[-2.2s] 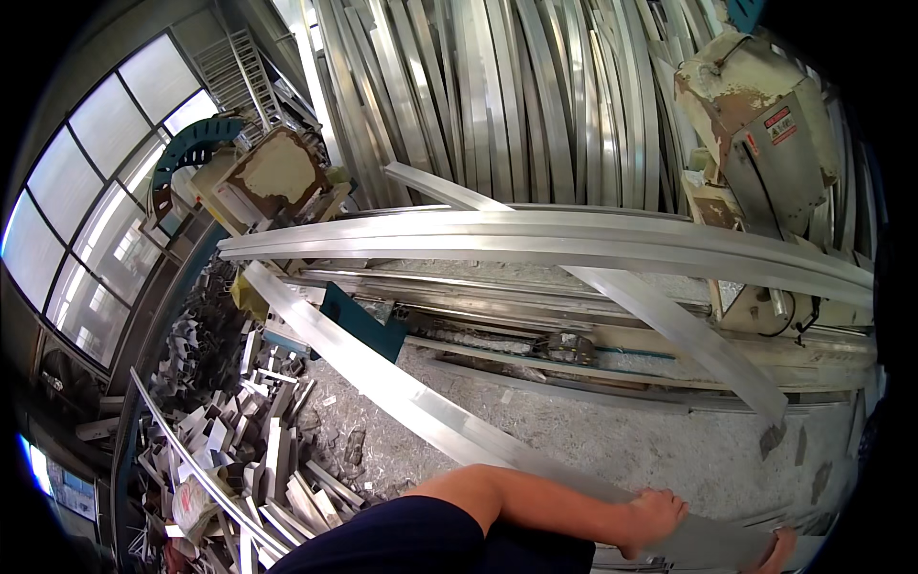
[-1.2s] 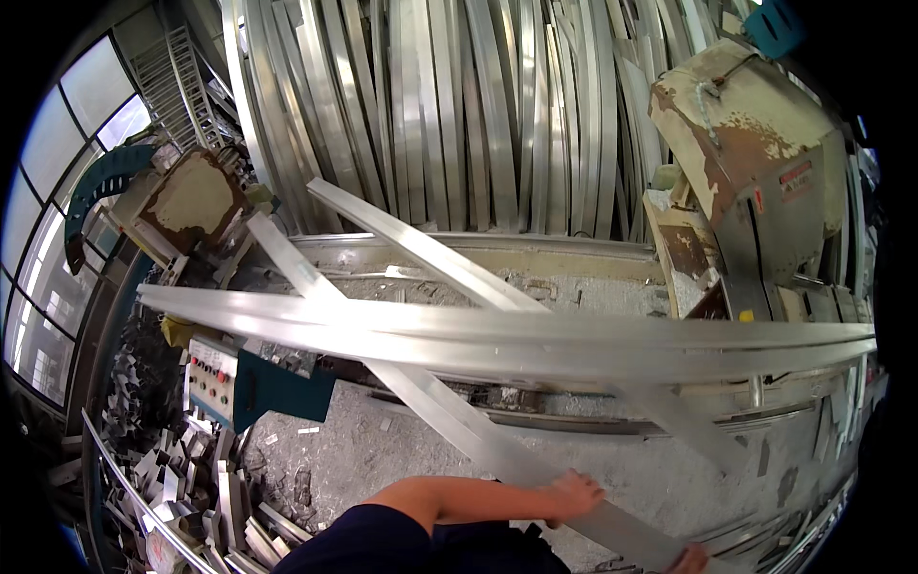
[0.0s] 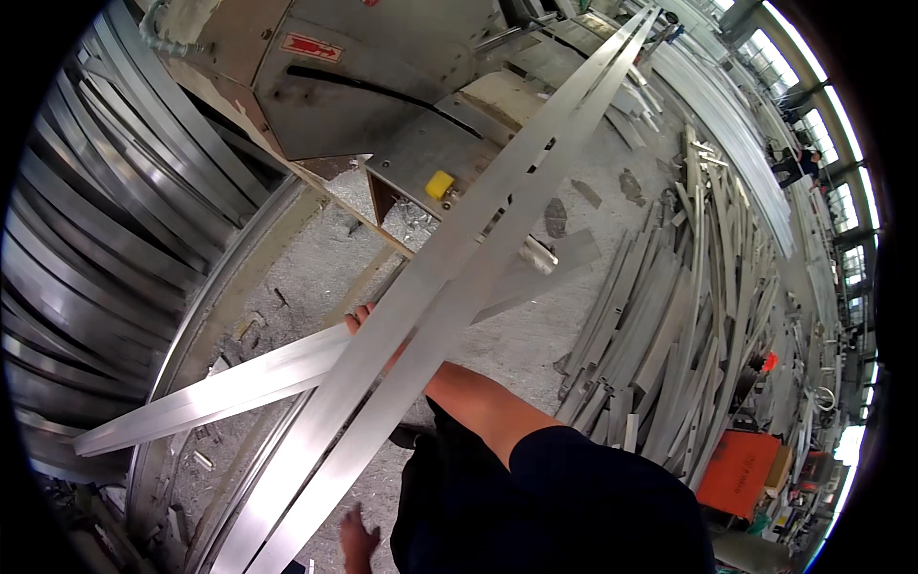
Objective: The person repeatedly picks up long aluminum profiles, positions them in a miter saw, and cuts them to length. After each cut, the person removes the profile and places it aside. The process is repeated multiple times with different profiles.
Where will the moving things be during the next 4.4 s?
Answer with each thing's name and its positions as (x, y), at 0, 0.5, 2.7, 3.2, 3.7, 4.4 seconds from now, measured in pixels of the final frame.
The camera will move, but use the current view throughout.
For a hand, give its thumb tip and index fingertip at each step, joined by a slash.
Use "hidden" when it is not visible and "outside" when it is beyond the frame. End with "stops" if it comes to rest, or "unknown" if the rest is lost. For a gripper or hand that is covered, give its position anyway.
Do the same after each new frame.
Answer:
aluminum profile: (318, 359) (265, 371) (178, 427) stops
pair of long aluminum profiles: (416, 323) (416, 323) (223, 374) (213, 361) (205, 431) (193, 411)
left hand: (380, 531)/(358, 507) (364, 513)/(337, 499) (169, 555)/(165, 533) (162, 546)/(159, 525) (164, 520)/(174, 514) (167, 509)/(180, 497)
right hand: (356, 341)/(352, 321) (379, 323)/(373, 314) (270, 262)/(293, 240) (262, 268)/(271, 251) (319, 239)/(315, 231) (298, 227)/(300, 226)

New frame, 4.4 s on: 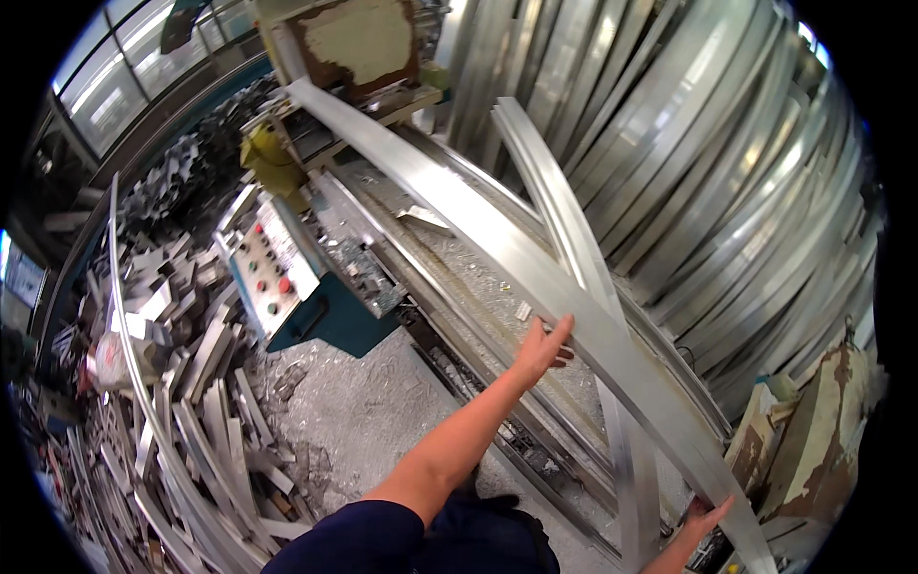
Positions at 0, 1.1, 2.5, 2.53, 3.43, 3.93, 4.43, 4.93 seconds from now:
pair of long aluminum profiles: (602, 342) (647, 297) (647, 297) (647, 297) (647, 297) (728, 505) (719, 474) (722, 478)
left hand: (570, 320)/(558, 326) (274, 241)/(268, 249) (357, 392)/(358, 387) (358, 407)/(359, 401) (534, 527)/(552, 522) (686, 498)/(712, 484) (694, 484)/(730, 452) (695, 494)/(732, 457)
right hand: (735, 497)/(728, 486) (508, 484)/(517, 487) (464, 508)/(475, 508) (462, 513)/(473, 513) outside outside outside outside

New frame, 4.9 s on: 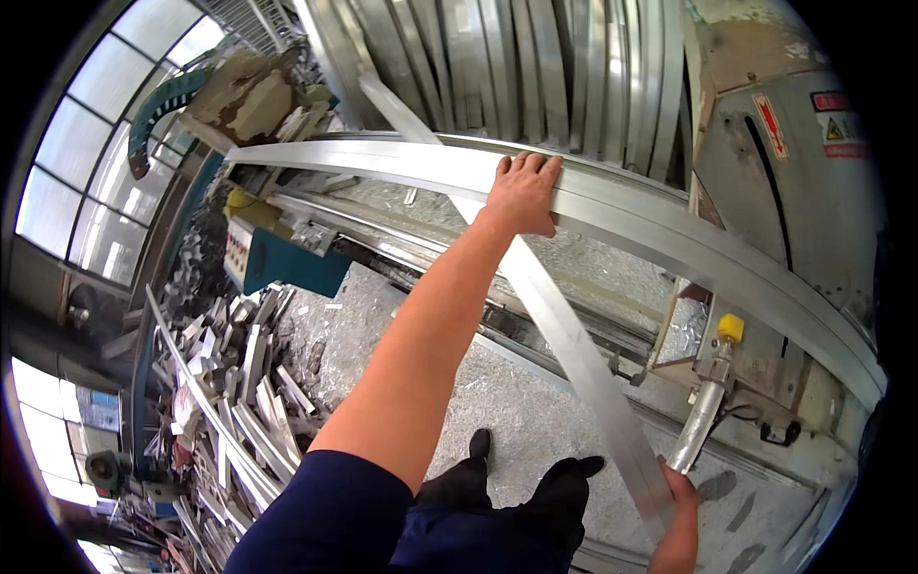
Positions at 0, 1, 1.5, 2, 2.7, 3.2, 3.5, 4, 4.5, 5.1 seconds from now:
pair of long aluminum profiles: (567, 194) (529, 178) (532, 187) (545, 190) (545, 192) (536, 187) (521, 182) (496, 179) (479, 176) (474, 175)
sliding miter saw head: (789, 187) (789, 187) (789, 187) (789, 187) (754, 308) (748, 307) (742, 303) (730, 296) (725, 295) (720, 294)
left hand: (543, 230)/(549, 163) (454, 211)/(475, 148) (473, 215)/(495, 150) (496, 214)/(515, 152) (504, 216)/(519, 157) (487, 211)/(504, 150) (471, 206)/(489, 149) (447, 202)/(466, 146) (432, 199)/(450, 143) (428, 200)/(446, 143)
right hand: (661, 463)/(660, 469) (737, 412)/(750, 406) (749, 419)/(765, 408) (757, 439)/(771, 431) (776, 401)/(777, 403) (771, 401)/(774, 403) (764, 401)/(768, 402) (754, 398)/(758, 399) (748, 397)/(752, 397) (746, 398)/(752, 397)

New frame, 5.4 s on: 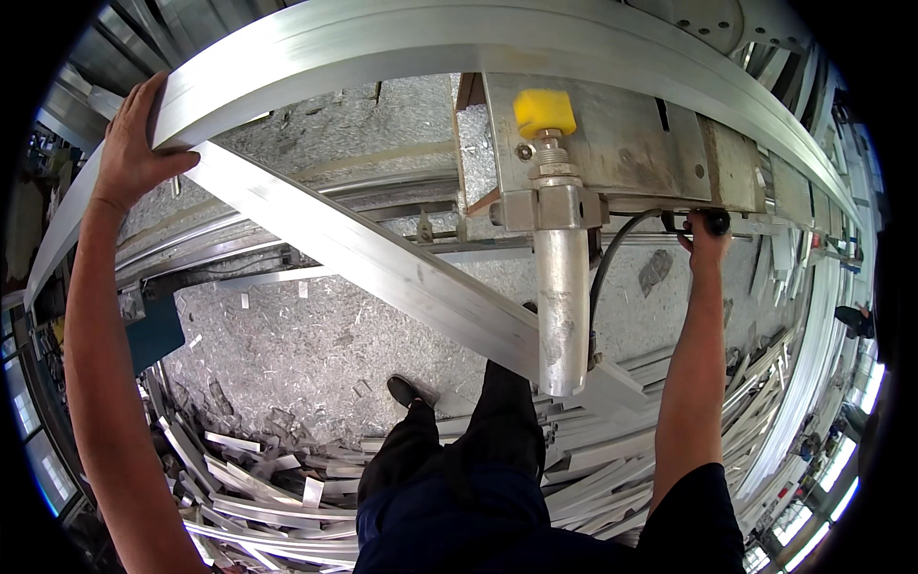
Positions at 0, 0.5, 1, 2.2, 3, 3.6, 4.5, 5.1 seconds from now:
pair of long aluminum profiles: (222, 83) (234, 77) (236, 67) (324, 35) (324, 35) (324, 35) (84, 223) (49, 265)
sliding miter saw head: (602, 103) (585, 107) outside outside outside outside hidden hidden
left hand: (175, 159)/(166, 70) (169, 155)/(166, 70) (138, 175)/(134, 98) (319, 487)/(315, 479) (236, 477)/(238, 472) (164, 458)/(168, 456) (84, 396)/(85, 395) (35, 303)/(31, 295)
right hand: (691, 212)/(695, 212) (684, 214)/(687, 215) (647, 228)/(668, 208) (505, 462)/(509, 439) (99, 324)/(103, 304) (44, 294)/(55, 282) (47, 264)/(50, 255) (54, 255)/(60, 243)

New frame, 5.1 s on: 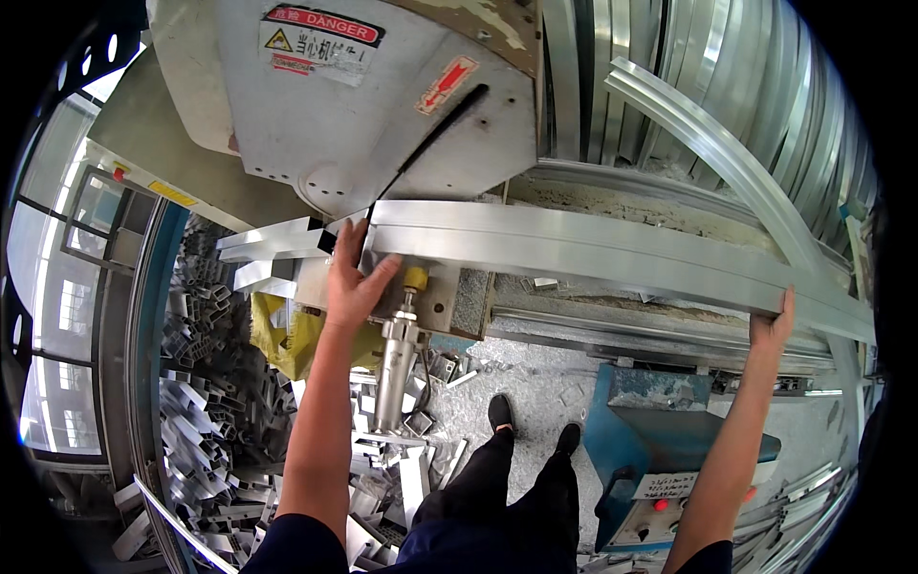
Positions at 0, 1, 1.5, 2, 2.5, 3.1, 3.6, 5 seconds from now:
pair of long aluminum profiles: (789, 294) (771, 287) (757, 282) (755, 285) (765, 277) (771, 280) (781, 287) (852, 280)
left hand: (391, 260)/(349, 225) (414, 263)/(368, 224) (377, 254)/(339, 224) (502, 404)/(500, 397) (645, 281)/(642, 205) (651, 289)/(646, 219) (654, 291)/(647, 222) (748, 275)/(762, 218)
right hand: (788, 286)/(781, 275) (776, 277)/(768, 273) (762, 268)/(752, 266) (758, 371)/(750, 363) (612, 548)/(626, 540) (643, 529)/(644, 532) (643, 525)/(644, 528) outside

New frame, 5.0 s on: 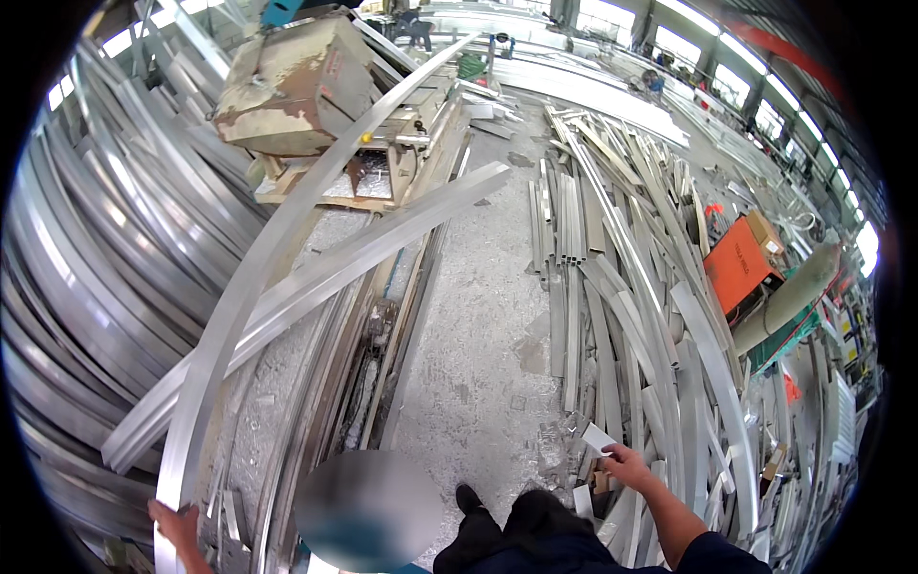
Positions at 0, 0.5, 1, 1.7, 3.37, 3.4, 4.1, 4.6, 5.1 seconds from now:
pair of long aluminum profiles: (247, 280) (281, 229) (305, 205) (305, 205) (305, 205) (305, 205) (305, 205) (315, 194) (283, 241)
small aluminum offcut: (598, 439) (595, 413) (558, 247) (495, 160) hidden hidden hidden hidden hidden
left hand: (193, 513)/(153, 496) (265, 303)/(230, 277) (343, 234)/(329, 218) (384, 141)/(380, 150) (411, 146)/(391, 168) (422, 151)/(401, 168) (596, 420)/(597, 423) (518, 383)/(525, 389) (543, 345)/(549, 353)
right hand: (601, 465)/(603, 456) (595, 418)/(596, 419) (556, 249)/(555, 249) (495, 159)/(493, 161) (448, 178)/(443, 176) (451, 181)/(446, 178) (466, 253)/(461, 255) (300, 190)/(289, 183) (304, 200)/(293, 195)

